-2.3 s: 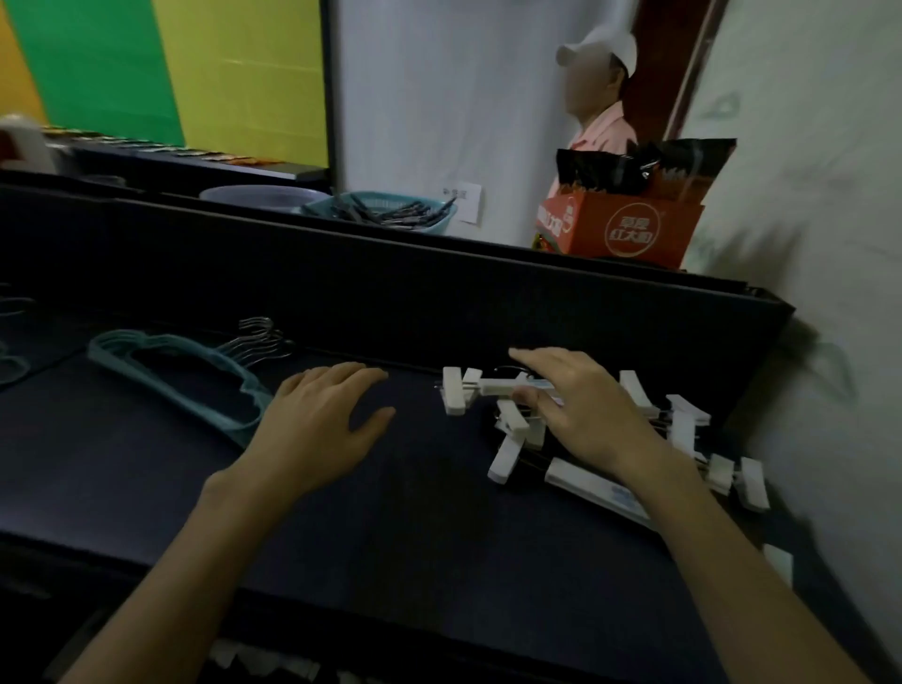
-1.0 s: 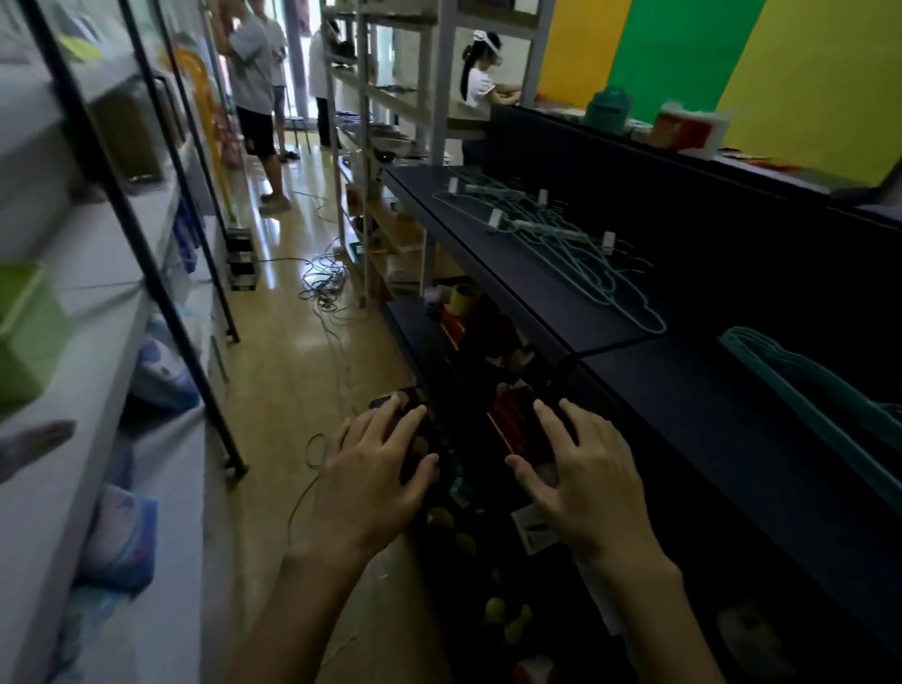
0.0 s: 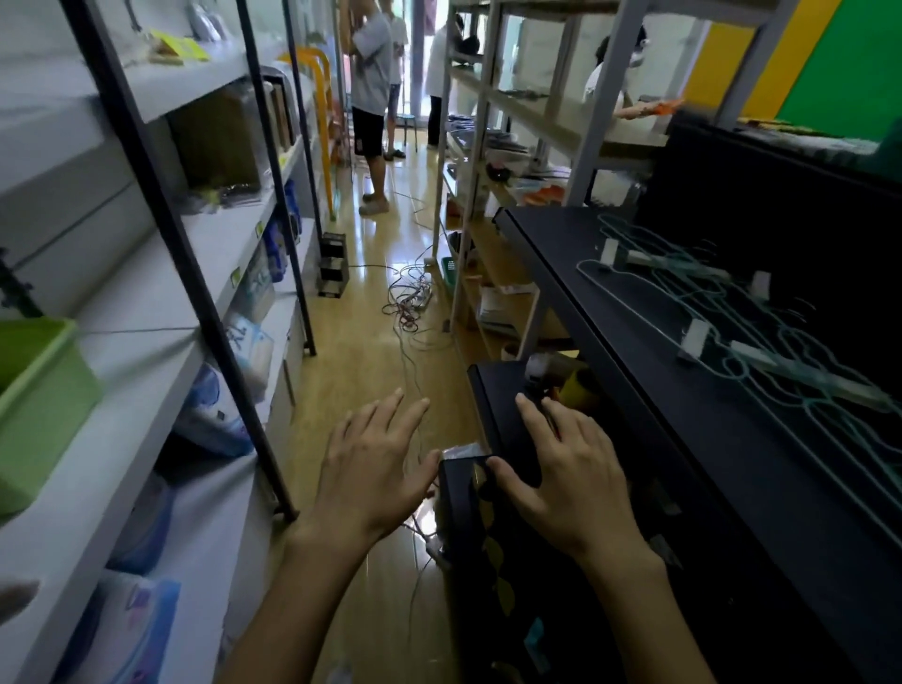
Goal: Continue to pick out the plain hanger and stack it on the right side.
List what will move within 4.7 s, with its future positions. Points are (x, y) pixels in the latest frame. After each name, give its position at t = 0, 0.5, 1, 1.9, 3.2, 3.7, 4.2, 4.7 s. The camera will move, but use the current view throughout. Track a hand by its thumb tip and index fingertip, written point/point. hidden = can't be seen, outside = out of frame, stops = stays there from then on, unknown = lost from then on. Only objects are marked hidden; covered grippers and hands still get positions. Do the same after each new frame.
teal plain hanger: (662, 327) (662, 327) (662, 327) (735, 358) (715, 347) (685, 362) outside hidden
teal plain hanger: hidden hidden (665, 274) (665, 274) (676, 276) (682, 283) (821, 463) outside
left hand: (437, 452)/(422, 402) (500, 305)/(506, 287) (584, 257)/(592, 249) (683, 264)/(713, 252) (645, 248)/(687, 243) (637, 262)/(689, 258) (752, 428)/(861, 424) outside
right hand: (496, 458)/(525, 401) (562, 318)/(602, 300) (632, 290)/(694, 264) (674, 325)/(745, 281) (660, 317)/(743, 283) (632, 325)/(720, 300) (727, 606)/outside unknown

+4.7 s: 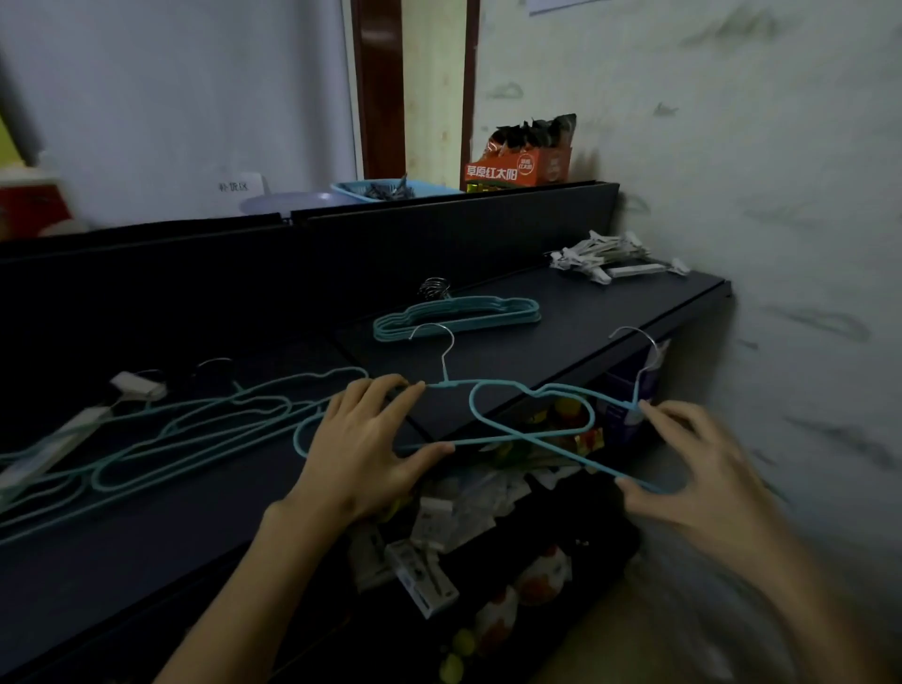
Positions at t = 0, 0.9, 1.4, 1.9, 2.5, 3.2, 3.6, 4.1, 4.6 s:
teal plain hanger: (629, 441) (579, 289) (570, 282) (513, 291) (468, 301) (474, 309) (474, 309) hidden hidden
teal plain hanger: (444, 416) (457, 301) (468, 302) (472, 298) hidden hidden hidden hidden hidden
left hand: (450, 442)/(418, 387) (467, 307)/(437, 285) (477, 305)/(441, 292) (433, 310)/(401, 290) (396, 318)/(368, 298) (440, 367)/(396, 356) (456, 513)/(394, 528) outside outside
right hand: (620, 480)/(637, 404) (574, 311)/(581, 265) (569, 301)/(568, 261) (515, 307)/(503, 266) (468, 315)/(456, 276) (471, 330)/(444, 295) (471, 460)/(416, 429) outside outside

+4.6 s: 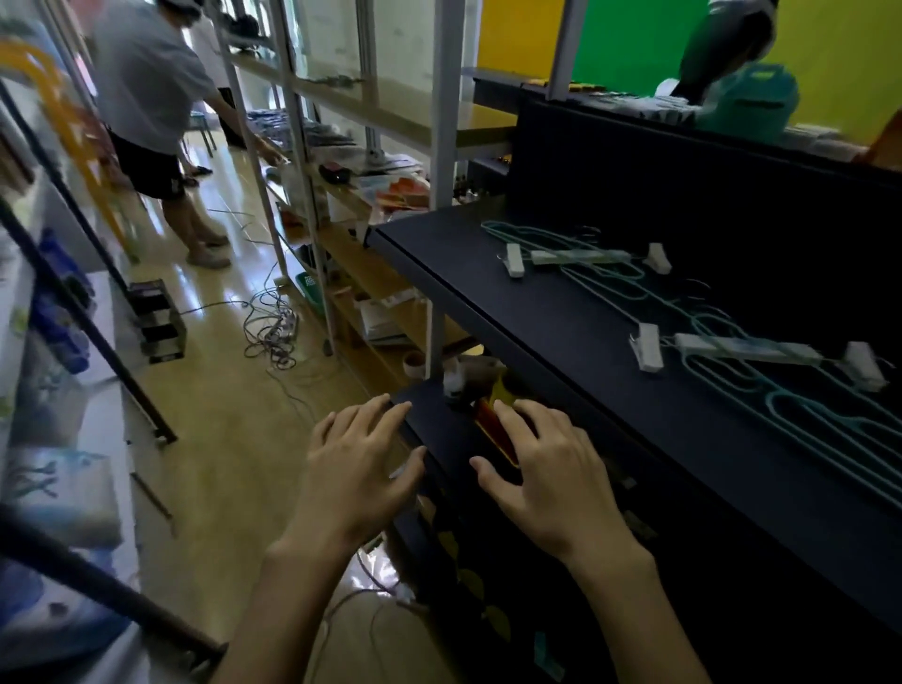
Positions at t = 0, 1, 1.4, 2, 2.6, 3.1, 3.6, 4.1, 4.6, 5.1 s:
teal plain hanger: (557, 247) (557, 247) (560, 252) (614, 251) (710, 300) (679, 301) (774, 499) outside hidden outside
white clip hanger: (581, 257) (581, 257) (581, 257) (581, 257) (577, 257) (563, 245) (651, 335) outside outside outside
left hand: (422, 450)/(406, 410) (482, 232)/(492, 222) (497, 226)/(511, 215) (538, 222)/(549, 201) (569, 252)/(572, 242) (539, 244)/(551, 229) (602, 329)/(631, 313) outside outside outside
right hand: (476, 459)/(501, 405) (548, 237)/(582, 214) (542, 247)/(590, 234) (612, 257)/(657, 224) (699, 311)/(759, 267) (650, 314)/(720, 267) (684, 514)/(810, 500) unknown

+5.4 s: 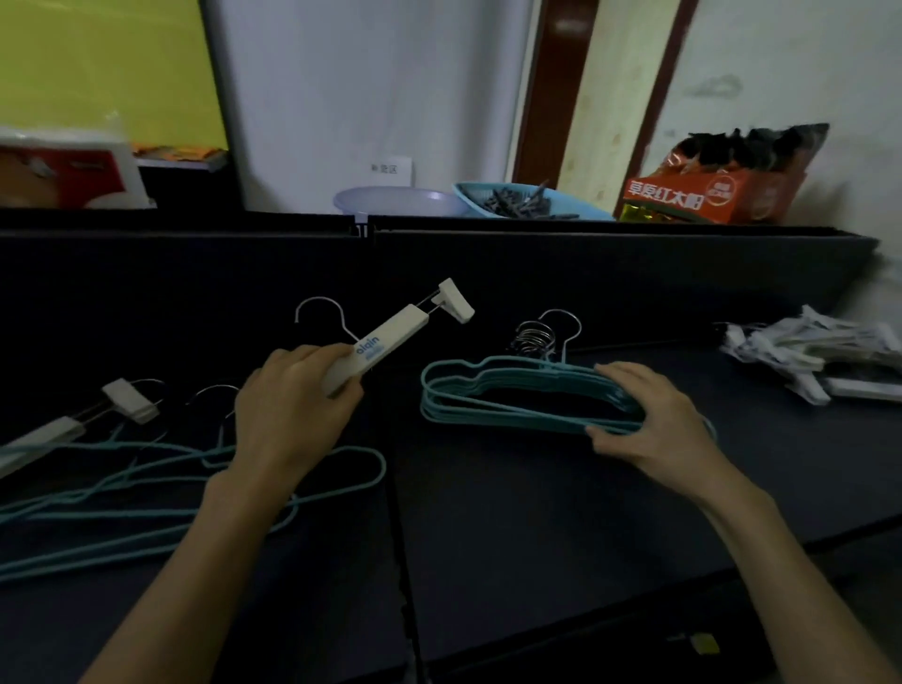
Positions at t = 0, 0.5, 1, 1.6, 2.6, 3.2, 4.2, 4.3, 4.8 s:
white clip hanger: (368, 350) (374, 365) (492, 388) (761, 484) (818, 343) (746, 329) (710, 325) stops
left hand: (353, 379)/(349, 343) (380, 402)/(368, 365) (482, 432)/(481, 392) (792, 538)/(788, 494) (877, 357)/(870, 338) (802, 317)/(793, 310) (851, 381)/(777, 364) (856, 404)/(778, 388) outside
right hand: (584, 433)/(591, 367) (576, 426)/(572, 359) (648, 471)/(668, 408) outside outside (898, 319)/(898, 285) (870, 360)/(842, 318) (870, 377)/(837, 334) (871, 624)/(801, 534)

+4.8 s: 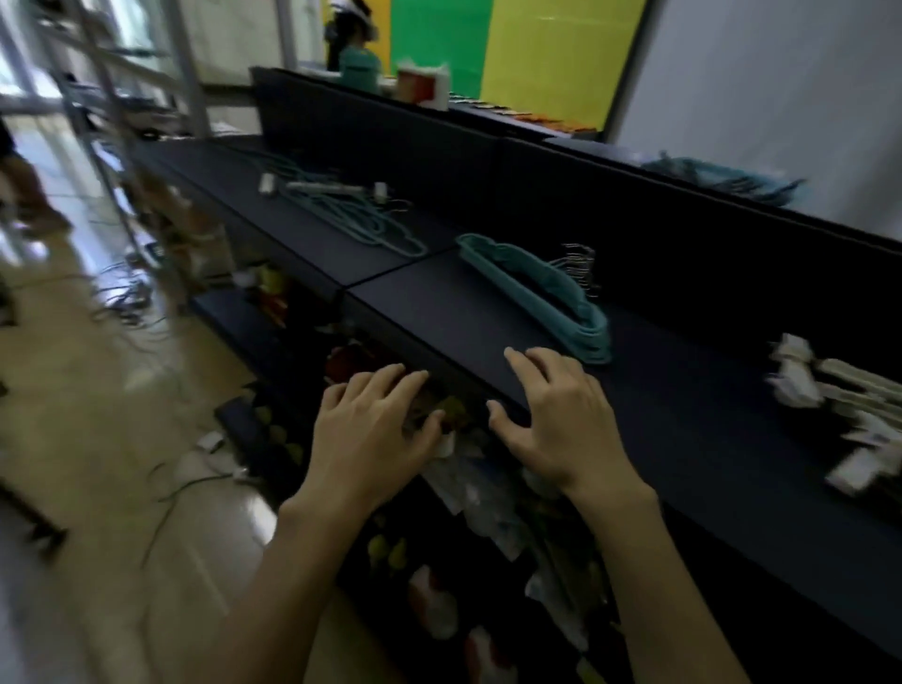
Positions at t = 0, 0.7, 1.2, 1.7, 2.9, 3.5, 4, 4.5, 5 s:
teal plain hanger: hidden hidden hidden (334, 200) (334, 200) (342, 198) (300, 168) (225, 209) (280, 307)
teal plain hanger: hidden hidden hidden (338, 198) (338, 198) (339, 192) (308, 168) (269, 195) (324, 258)
left hand: (438, 415)/(420, 381) (99, 424)/(89, 400) (78, 281)/(64, 272) (108, 200)/(115, 198) (316, 179)/(346, 170) (322, 190)/(346, 174) (289, 170)/(315, 149) (247, 190)/(286, 179) (299, 256)/(340, 230)
right hand: (490, 402)/(511, 344) (171, 410)/(198, 372) (135, 281)/(158, 269) (145, 202)/(167, 190) (331, 207)/(390, 205) (334, 208)/(384, 202) (287, 179)/(340, 173) (201, 211)/(255, 222) (248, 302)/(313, 331)

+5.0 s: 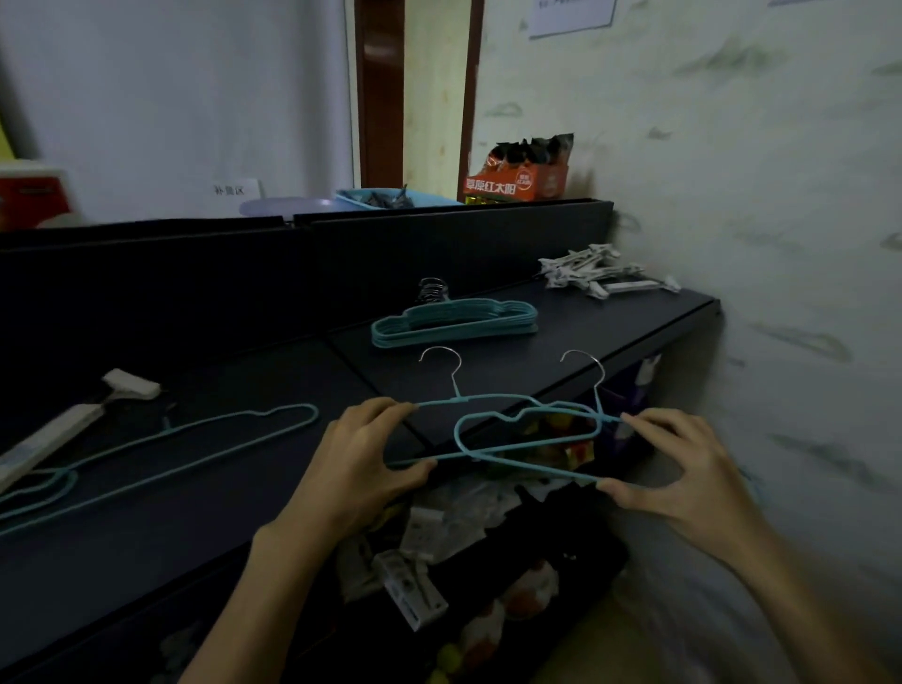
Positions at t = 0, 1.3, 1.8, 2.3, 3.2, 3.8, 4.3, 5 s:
teal plain hanger: (599, 448) (577, 311) (558, 313) (476, 323) (418, 323) (418, 323) (418, 323) hidden
teal plain hanger: (462, 426) (452, 308) (452, 306) (448, 310) hidden hidden hidden hidden
left hand: (436, 461)/(419, 397) (438, 324)/(425, 291) (448, 316)/(428, 286) (419, 317)/(387, 280) (419, 346)/(375, 325) (396, 505)/(339, 506) outside outside
right hand: (602, 474)/(624, 424) (571, 307)/(586, 288) (549, 311)/(563, 285) (480, 310)/(485, 280) (471, 313)/(462, 287) (429, 456)/(397, 425) outside/(77, 606) (116, 487)/(140, 421)

